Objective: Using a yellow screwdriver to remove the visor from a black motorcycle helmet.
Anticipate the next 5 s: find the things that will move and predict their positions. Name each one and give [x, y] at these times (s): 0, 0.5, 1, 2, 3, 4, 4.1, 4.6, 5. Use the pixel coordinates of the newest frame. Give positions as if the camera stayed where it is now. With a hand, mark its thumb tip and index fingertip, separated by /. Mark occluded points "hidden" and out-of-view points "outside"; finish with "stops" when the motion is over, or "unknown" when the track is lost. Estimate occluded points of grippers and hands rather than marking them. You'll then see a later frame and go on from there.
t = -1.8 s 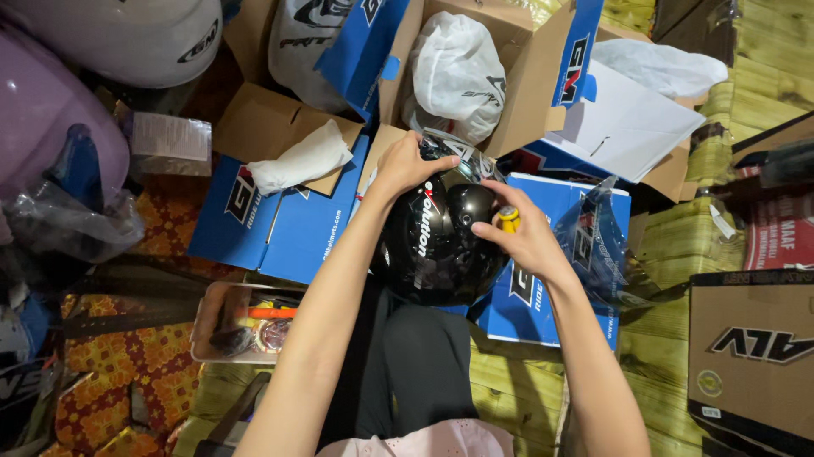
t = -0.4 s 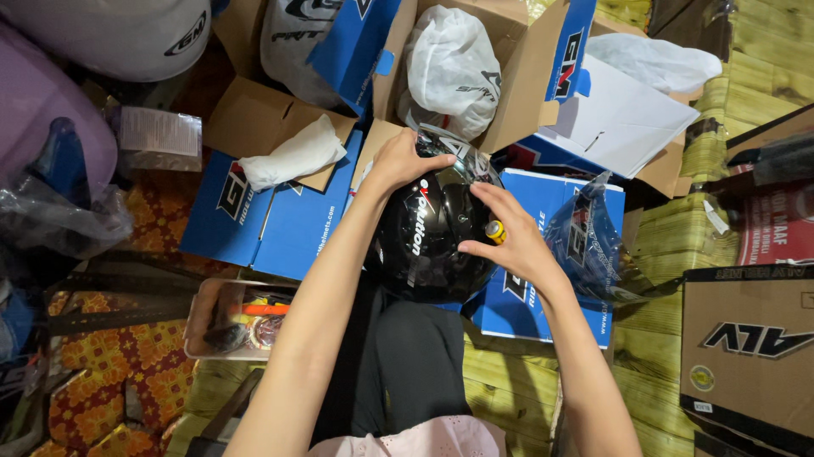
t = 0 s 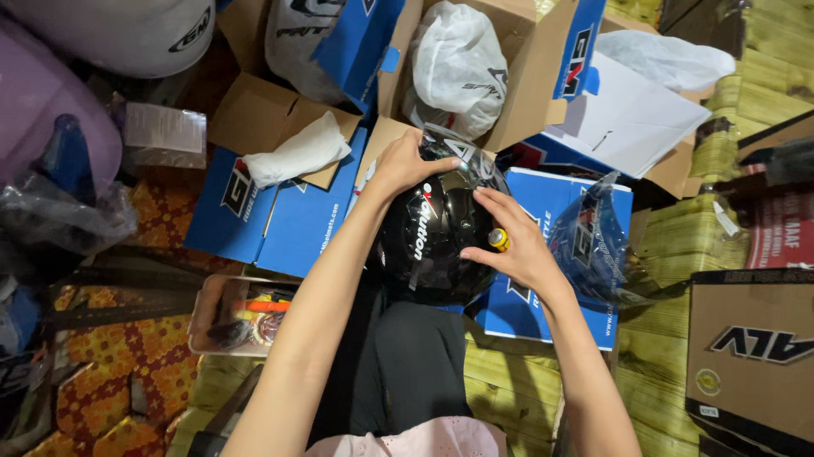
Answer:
yellow screwdriver: [499, 239] [501, 252] [496, 253] [544, 216] [554, 239] [507, 221] [509, 220] [571, 214] [553, 199]
left hand: [467, 172]/[431, 151] [474, 181]/[431, 160] [476, 184]/[430, 163] [492, 271]/[482, 208] [490, 267]/[478, 206] [494, 260]/[483, 201] stops
right hand: [464, 262]/[476, 203] [465, 268]/[483, 210] [465, 272]/[478, 210] [516, 204]/[525, 198] [531, 243]/[539, 244] [483, 235]/[485, 225] [483, 236]/[485, 226] [575, 169]/[577, 184] [588, 160]/[597, 171]

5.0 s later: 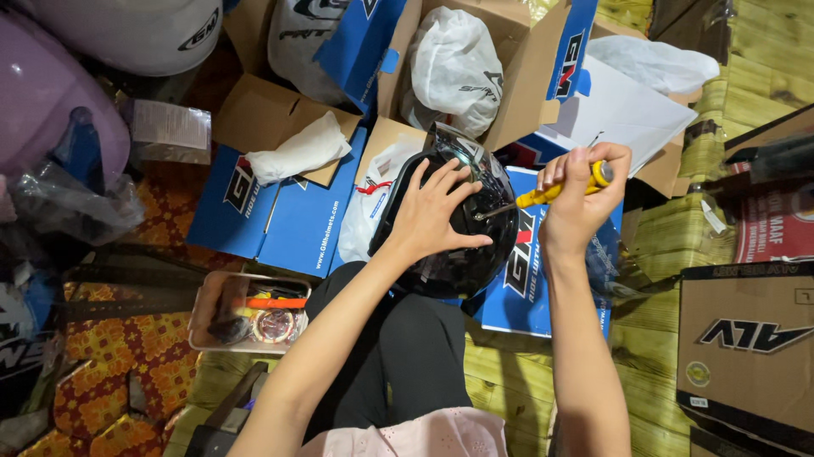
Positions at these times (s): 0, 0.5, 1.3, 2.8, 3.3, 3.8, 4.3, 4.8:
yellow screwdriver: [549, 192] [543, 191] [511, 180] [530, 185] [527, 192] [509, 198] [519, 194] [526, 194]
right hand: [583, 154]/[591, 165] [561, 154]/[576, 167] [517, 196]/[510, 158] [518, 192]/[531, 171] [520, 218]/[540, 180] [509, 154]/[542, 182] [492, 179]/[555, 187] [511, 189]/[533, 187]

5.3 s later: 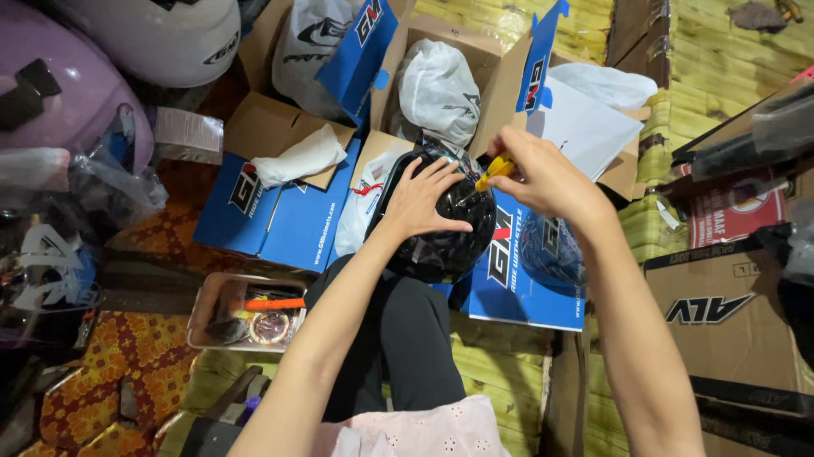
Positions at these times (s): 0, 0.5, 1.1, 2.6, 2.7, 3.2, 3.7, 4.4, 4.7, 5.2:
yellow screwdriver: [493, 171] [496, 181] [503, 187] [496, 165] [495, 163] [487, 172] [491, 180] [500, 167] [498, 169] [492, 168]
right hand: [492, 188]/[496, 163] [482, 169]/[526, 177] [500, 184]/[519, 190] [497, 188]/[503, 146] [489, 175]/[502, 156] [469, 161]/[497, 155] [470, 154]/[510, 179] [498, 185]/[508, 150] [481, 168]/[518, 160] [483, 188]/[485, 158]

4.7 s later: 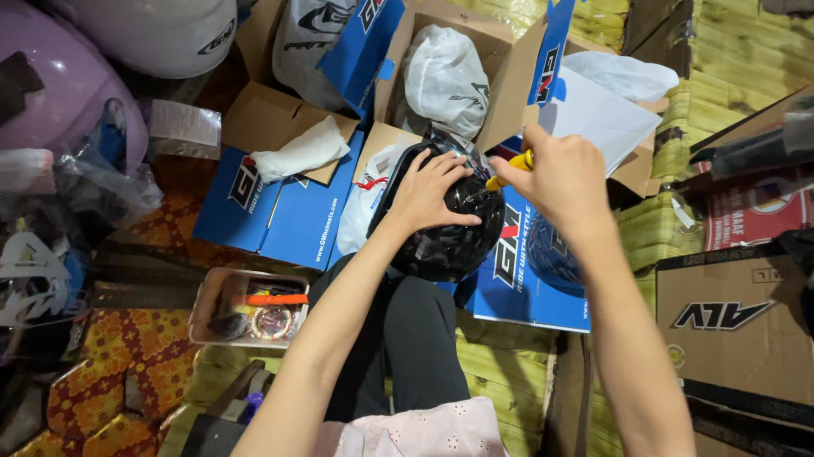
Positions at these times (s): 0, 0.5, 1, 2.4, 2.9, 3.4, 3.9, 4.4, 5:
yellow screwdriver: [509, 171] [503, 172] [503, 168] [512, 158] [505, 167] [515, 163] [511, 161] [510, 163] [524, 149]
right hand: [491, 170]/[530, 162] [492, 193]/[496, 161] [486, 190]/[493, 165] [508, 147]/[520, 130] [492, 181]/[497, 160] [511, 174]/[525, 145] [504, 147]/[533, 146] [493, 158]/[534, 161] [521, 149]/[552, 126]

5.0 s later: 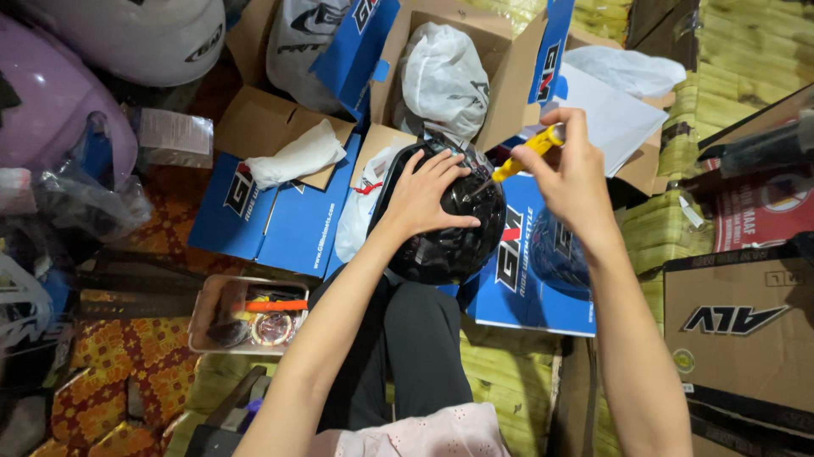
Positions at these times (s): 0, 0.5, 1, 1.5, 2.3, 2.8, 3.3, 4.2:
yellow screwdriver: [523, 155] [545, 154] hidden hidden [466, 198] [474, 193] [533, 175] [524, 156]
right hand: [519, 156]/[552, 131] [553, 146]/[563, 123] [471, 209]/[478, 209] [468, 210]/[477, 199] [469, 219]/[473, 202] [468, 211]/[464, 187] [602, 132]/[580, 153] [525, 133]/[533, 146]

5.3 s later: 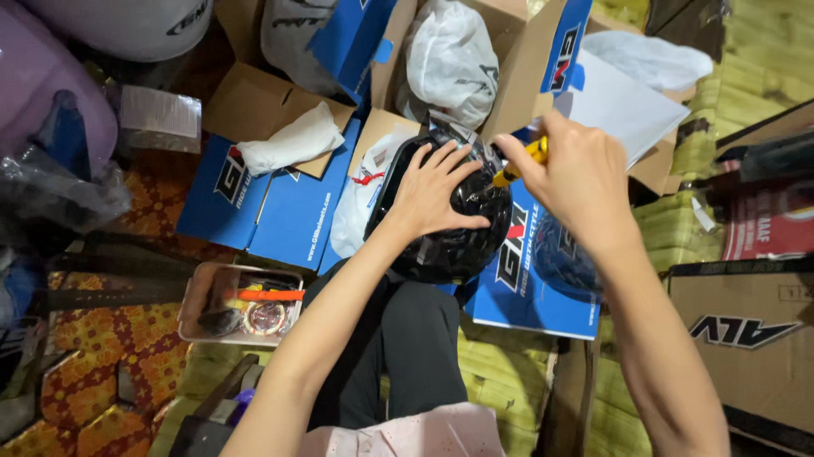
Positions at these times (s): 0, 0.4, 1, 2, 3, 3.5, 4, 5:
right hand: [496, 151]/[542, 158] [478, 158]/[530, 157] [516, 177]/[517, 143] [505, 147]/[562, 165] [511, 149]/[527, 127] [501, 157]/[557, 165] [496, 150]/[543, 148] [536, 165]/[534, 128]

